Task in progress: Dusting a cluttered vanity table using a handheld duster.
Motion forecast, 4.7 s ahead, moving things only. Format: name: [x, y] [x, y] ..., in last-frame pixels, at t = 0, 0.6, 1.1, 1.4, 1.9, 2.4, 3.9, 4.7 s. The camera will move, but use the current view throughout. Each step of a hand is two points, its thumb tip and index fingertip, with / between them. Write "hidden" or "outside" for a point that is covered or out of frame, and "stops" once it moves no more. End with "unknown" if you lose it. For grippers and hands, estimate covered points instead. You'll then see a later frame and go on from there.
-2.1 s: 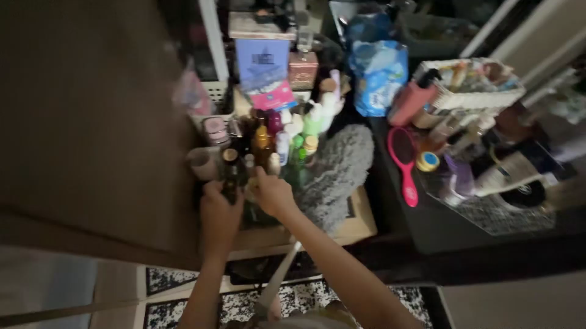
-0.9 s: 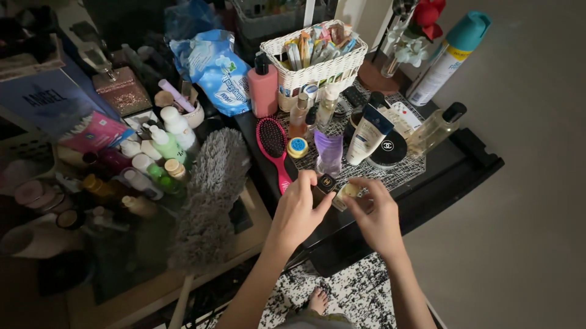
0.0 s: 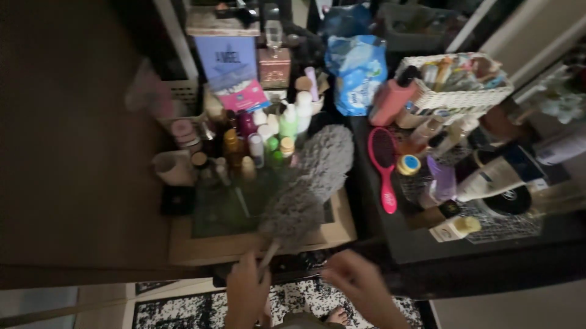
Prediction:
gray fluffy duster: [302, 201] [330, 198] [303, 242] [333, 236] [335, 250] [324, 261] [338, 242] [331, 249]
left hand: [267, 268]/[253, 255] [285, 297]/[281, 273] [206, 250]/[175, 227] [214, 251]/[168, 231] [226, 264]/[174, 236] [228, 264]/[177, 236] [233, 269]/[181, 234] [233, 273]/[207, 231]
right hand: [326, 276]/[331, 274] [292, 261]/[289, 257] [332, 310]/[339, 305] [346, 304]/[343, 306] outside/[332, 323] outside [350, 309]/[354, 306] [347, 315]/[345, 312]

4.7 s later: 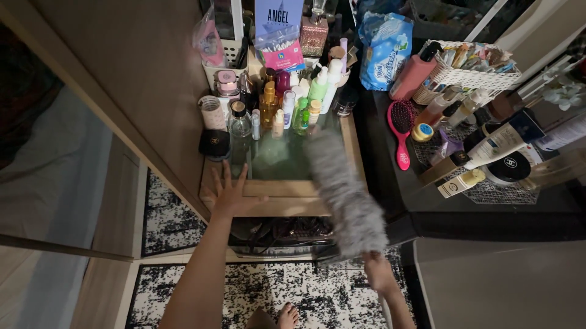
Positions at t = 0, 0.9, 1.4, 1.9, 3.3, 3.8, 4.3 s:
gray fluffy duster: [348, 203] [341, 204] [358, 198] [340, 205] [348, 194] [361, 200] [346, 211]
right hand: [361, 250]/[358, 253] [360, 252]/[359, 254] [359, 254]/[357, 251] [344, 259]/[344, 260] [354, 240]/[353, 251] [360, 259]/[361, 256] [353, 259]/[358, 261]

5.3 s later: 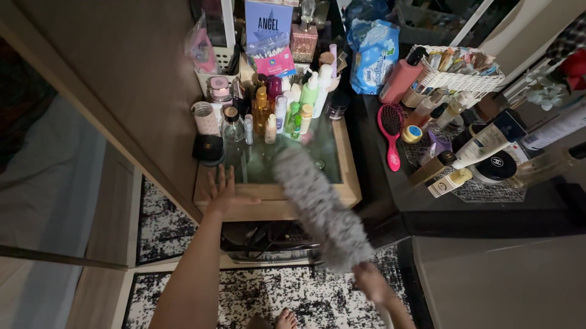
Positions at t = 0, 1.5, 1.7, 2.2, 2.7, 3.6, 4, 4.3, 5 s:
gray fluffy duster: [327, 218] [356, 205] [316, 221] [337, 214] [350, 204] [359, 204] [330, 213] [321, 217] [352, 202]
right hand: [353, 264]/[353, 274] [355, 255]/[354, 261] [348, 266]/[342, 261] [361, 270]/[357, 264] [361, 253]/[359, 263] [367, 254]/[366, 256] [359, 264]/[358, 262] [355, 258]/[352, 262] [359, 253]/[353, 254]

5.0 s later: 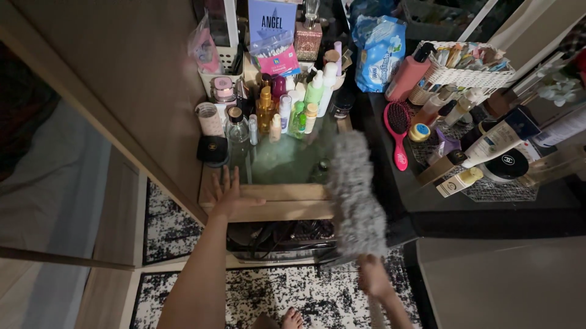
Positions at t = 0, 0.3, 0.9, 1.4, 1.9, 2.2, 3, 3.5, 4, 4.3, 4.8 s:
gray fluffy duster: [356, 206] [350, 210] [351, 209] [321, 216] [313, 226] [356, 207] [360, 198] [359, 199] [353, 207] [358, 206] [366, 199]
right hand: [364, 258]/[358, 259] [367, 264]/[364, 261] [352, 264]/[349, 262] [348, 268]/[346, 273] [351, 275]/[354, 284] [358, 273]/[358, 271] [367, 251]/[363, 261] [361, 249]/[360, 259] [359, 258]/[354, 266] [365, 258]/[367, 262] [366, 249]/[367, 260]

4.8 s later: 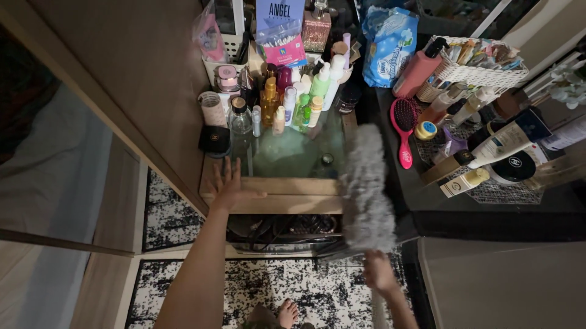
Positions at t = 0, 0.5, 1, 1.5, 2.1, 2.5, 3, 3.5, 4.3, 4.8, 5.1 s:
gray fluffy duster: [367, 199] [360, 202] [346, 205] [330, 211] [310, 222] [306, 220] [326, 212] [352, 210] [306, 215] [308, 220] [363, 202]
right hand: [365, 249]/[365, 261] [355, 256]/[357, 267] [354, 260]/[353, 272] [347, 270]/[346, 268] [347, 268]/[349, 275] [346, 263]/[345, 259] [355, 259]/[353, 262] [366, 259]/[364, 266] [338, 265]/[337, 269] [341, 269]/[336, 270] [361, 250]/[355, 255]

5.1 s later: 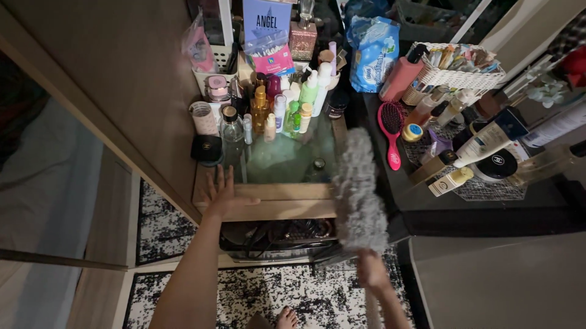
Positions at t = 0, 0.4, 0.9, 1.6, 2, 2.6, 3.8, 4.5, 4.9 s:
gray fluffy duster: [358, 203] [350, 202] [348, 203] [303, 227] [331, 211] [319, 220] [337, 208] [318, 216] [311, 219]
right hand: [358, 251]/[353, 256] [360, 249]/[360, 261] [358, 257]/[359, 270] [340, 275]/[341, 283] [346, 265]/[343, 271] [351, 266]/[354, 271] [344, 260]/[342, 269] [354, 253]/[353, 261] [348, 266]/[346, 267]

